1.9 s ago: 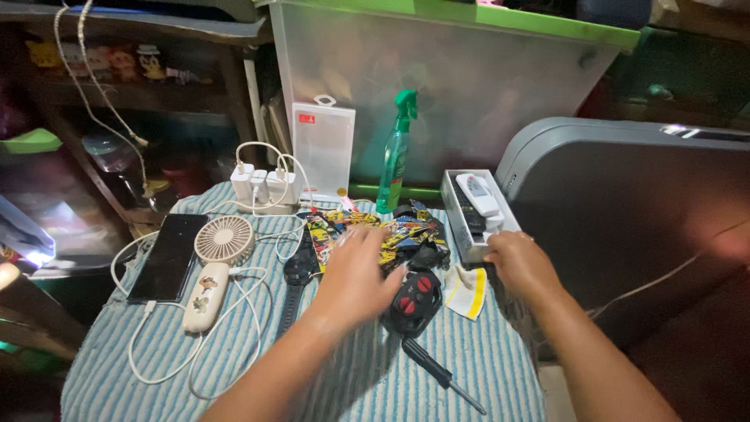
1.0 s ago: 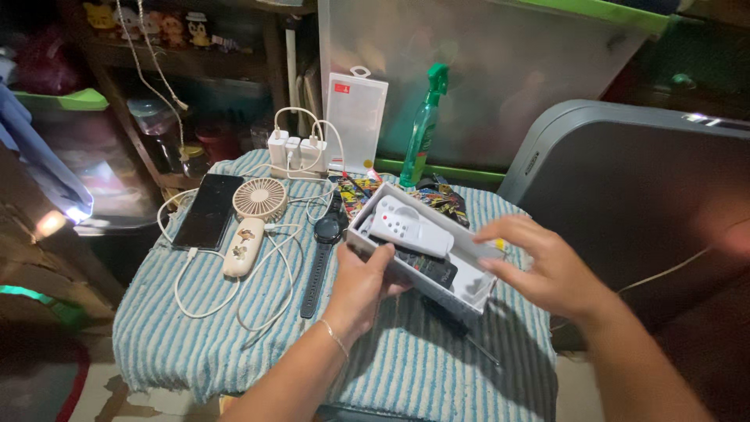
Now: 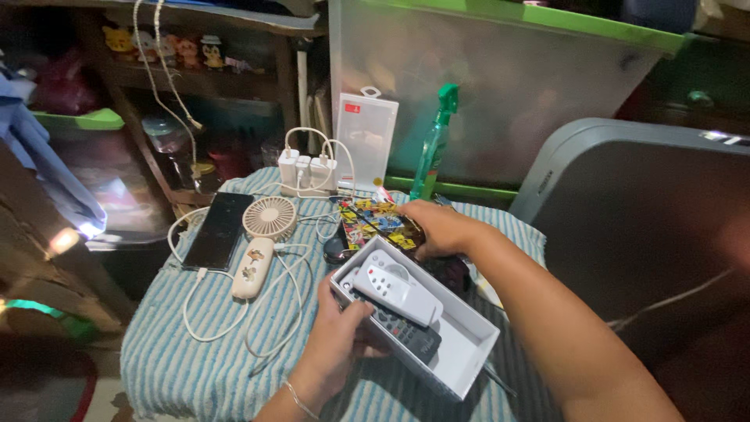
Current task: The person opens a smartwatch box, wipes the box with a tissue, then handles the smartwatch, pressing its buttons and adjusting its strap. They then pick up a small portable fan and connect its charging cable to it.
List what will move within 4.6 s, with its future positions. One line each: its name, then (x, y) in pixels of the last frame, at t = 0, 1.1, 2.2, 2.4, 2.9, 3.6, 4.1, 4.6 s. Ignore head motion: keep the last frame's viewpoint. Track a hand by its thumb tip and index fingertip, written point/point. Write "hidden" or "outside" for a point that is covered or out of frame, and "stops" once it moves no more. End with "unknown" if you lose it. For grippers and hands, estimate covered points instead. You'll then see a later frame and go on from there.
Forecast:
white cardboard box holding remotes: (415, 316) (400, 315) (397, 316) (398, 315) (388, 310) (387, 306) (389, 303) (386, 297)
yellow patterned toy car: (384, 229) (443, 191) (491, 224) (498, 228) stops
black toy controller with red buttons: (451, 275) (451, 275) (451, 275) (451, 275) (463, 279) (497, 276) (446, 214) (440, 227)
left hand: (367, 303)/(348, 274) (356, 305)/(335, 272) (352, 305)/(332, 277) (354, 304)/(335, 273) (343, 304)/(332, 280) (338, 302)/(330, 281) (345, 297)/(323, 277) (343, 296)/(323, 278)
right hand: (419, 259)/(398, 209) (478, 227)/(455, 168) (507, 209)/(470, 208) (517, 211)/(474, 208) (482, 293)/(457, 261) (505, 304)/(481, 260) (465, 190)/(469, 188) (532, 195)/(558, 171)

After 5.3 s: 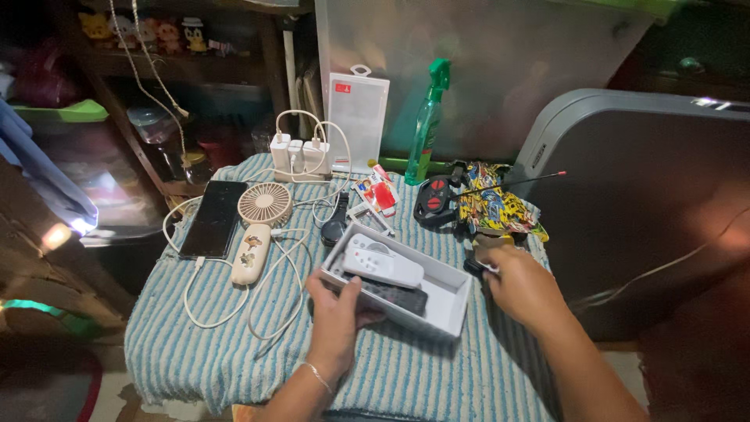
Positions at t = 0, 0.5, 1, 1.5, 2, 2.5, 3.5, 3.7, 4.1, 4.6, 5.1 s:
white cardboard box holding remotes: (396, 279) (417, 285) (423, 288) (424, 288) (421, 288) (424, 294) (419, 297) (420, 299) (424, 299) (424, 299) (435, 296)
black-handled screwdriver: (478, 267) (529, 312) (529, 312) (529, 312) (529, 312) (529, 312) (529, 312) (529, 312) (529, 312) (529, 312) hidden
left hand: (355, 281)/(335, 268) (359, 283)/(350, 273) (362, 257)/(359, 254) (365, 260)/(361, 258) (356, 258)/(358, 256) (355, 257)/(356, 255) (358, 259)/(363, 251) (357, 260)/(360, 253) (357, 265)/(360, 260) (361, 261)/(359, 258) (361, 265)/(374, 259)
right hand: (484, 274)/(481, 259) (420, 286)/(426, 261) (489, 277)/(489, 268) (485, 276)/(493, 275) (475, 274)/(484, 268) (485, 279)/(487, 271) (458, 279)/(453, 275) (463, 283)/(455, 275) (461, 280)/(457, 274) (457, 279)/(455, 278) (468, 270)/(474, 268)

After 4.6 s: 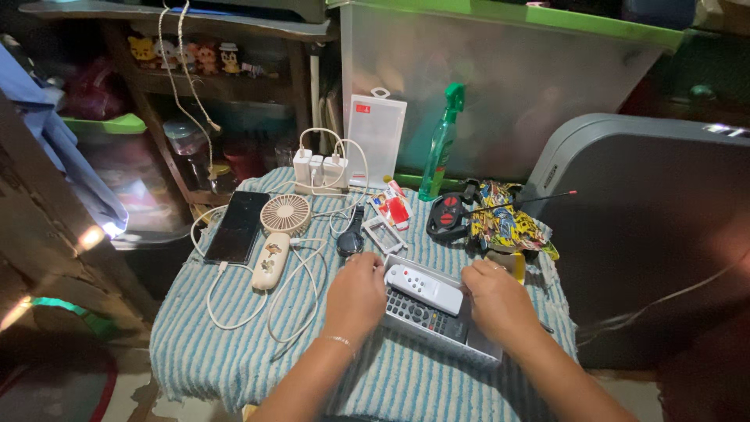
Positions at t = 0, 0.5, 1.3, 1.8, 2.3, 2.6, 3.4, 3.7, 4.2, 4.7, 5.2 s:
white cardboard box holding remotes: (438, 307) (449, 305) (455, 293) (455, 297) (461, 296) (463, 294) (467, 257) (429, 263) (416, 289) (429, 301) (423, 322)
silver patterned box lid: hidden hidden hidden hidden hidden (451, 324) (474, 319) (474, 319) (524, 290) (501, 289) (441, 286)
left hand: (379, 268)/(377, 265) (380, 272)/(392, 267) (392, 279)/(395, 261) (390, 286)/(395, 261) (391, 284)/(388, 275) (395, 279)/(406, 274) (404, 231)/(390, 220) (384, 243)/(386, 235) (364, 268)/(370, 254) (397, 292)/(367, 272) (353, 256)/(372, 265)
right hand: (471, 289)/(469, 288) (482, 282)/(488, 280) (490, 277)/(495, 273) (493, 277)/(496, 274) (497, 278)/(499, 274) (499, 277)/(502, 275) (510, 242)/(515, 242) (511, 263)/(517, 258) (581, 296)/(587, 284) (566, 302)/(573, 269) (466, 329)/(483, 296)

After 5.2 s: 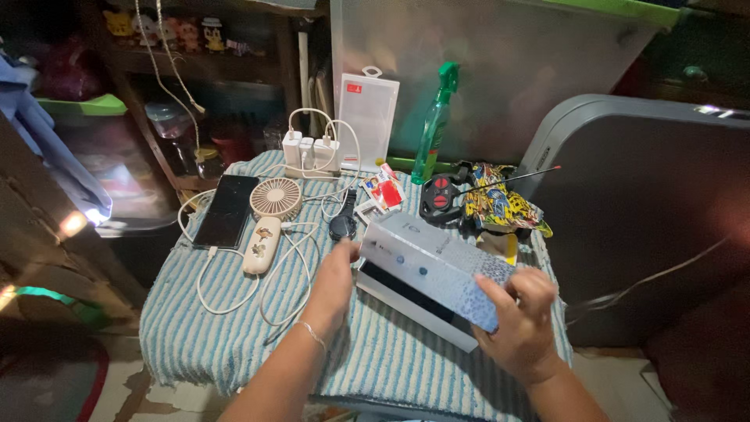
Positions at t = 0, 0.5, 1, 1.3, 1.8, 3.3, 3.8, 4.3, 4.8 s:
silver patterned box lid: (436, 265) (450, 261) (442, 270) (434, 272) (436, 280) (457, 261) (432, 269) (427, 264) (428, 272)
black-handled screwdriver: hidden hidden hidden hidden (530, 302) (506, 278) (500, 268) (450, 241) (402, 216)
left hand: (345, 240)/(364, 249) (389, 219)/(393, 212) (379, 230)/(379, 233) (367, 237)/(373, 237) (387, 227)/(389, 228) (433, 312)/(440, 234) (405, 271)/(368, 234) (407, 273)/(369, 230) (408, 274)/(377, 240)
right hand: (459, 312)/(476, 279) (476, 318)/(501, 250) (462, 332)/(488, 256) (461, 340)/(479, 257) (460, 348)/(478, 268) (516, 249)/(520, 247) (496, 276)/(493, 261) (458, 222)/(462, 211) (496, 237)/(496, 229)

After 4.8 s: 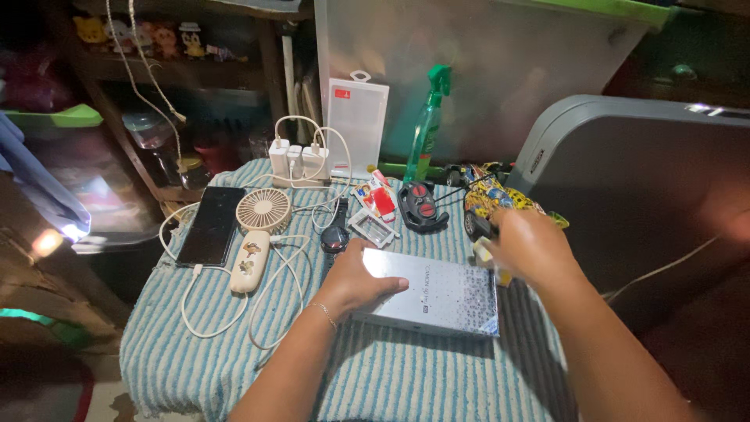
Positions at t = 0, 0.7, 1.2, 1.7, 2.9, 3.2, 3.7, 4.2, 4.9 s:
silver patterned box lid: (428, 293) (427, 289) (437, 278) (445, 277) (442, 280) (442, 279) (443, 278) (445, 278) (445, 288)
white and yellow tissue: (492, 260) (493, 255) (530, 250) (436, 266) (443, 269) (429, 273) (424, 284) (416, 273) (505, 263)
left hand: (404, 287)/(371, 252) (391, 262)/(379, 252) (395, 265)/(377, 243) (411, 322)/(380, 243) (404, 328)/(379, 249) (408, 325)/(384, 251) (411, 322)/(386, 251) (411, 312)/(384, 250) (419, 290)/(400, 251)
right hand: (493, 246)/(493, 237) (502, 242)/(512, 244) (538, 249)/(540, 241) (404, 319)/(408, 274) (438, 314)/(429, 274) (421, 325)/(419, 282) (416, 334)/(409, 294) (407, 326)/(400, 285) (497, 293)/(501, 257)

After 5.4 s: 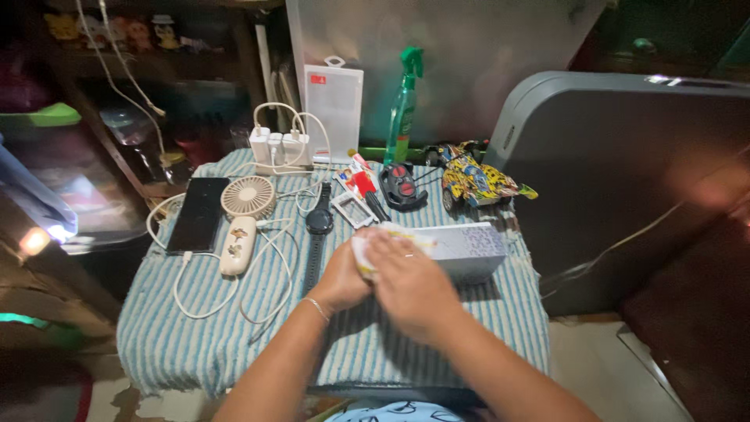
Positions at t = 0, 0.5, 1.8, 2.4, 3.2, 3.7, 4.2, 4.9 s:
silver patterned box lid: (436, 252) (442, 252) (439, 253) (439, 254) (433, 254) (432, 256) (456, 235) (421, 210)
white and yellow tissue: (393, 244) (396, 238) (401, 238) (408, 238) (471, 232) (469, 227) (492, 212) (454, 181)
left hand: (396, 274)/(391, 238) (395, 274)/(390, 230) (394, 282)/(390, 232) (395, 282)/(389, 234) (398, 283)/(389, 236) (394, 283)/(386, 242) (460, 262)/(446, 221) (449, 234)/(421, 191)
right hand: (381, 281)/(375, 250) (390, 270)/(385, 238) (394, 271)/(387, 239) (394, 283)/(395, 252) (464, 255)/(470, 219) (470, 245)/(468, 216) (508, 227)/(497, 205) (444, 216)/(439, 184)

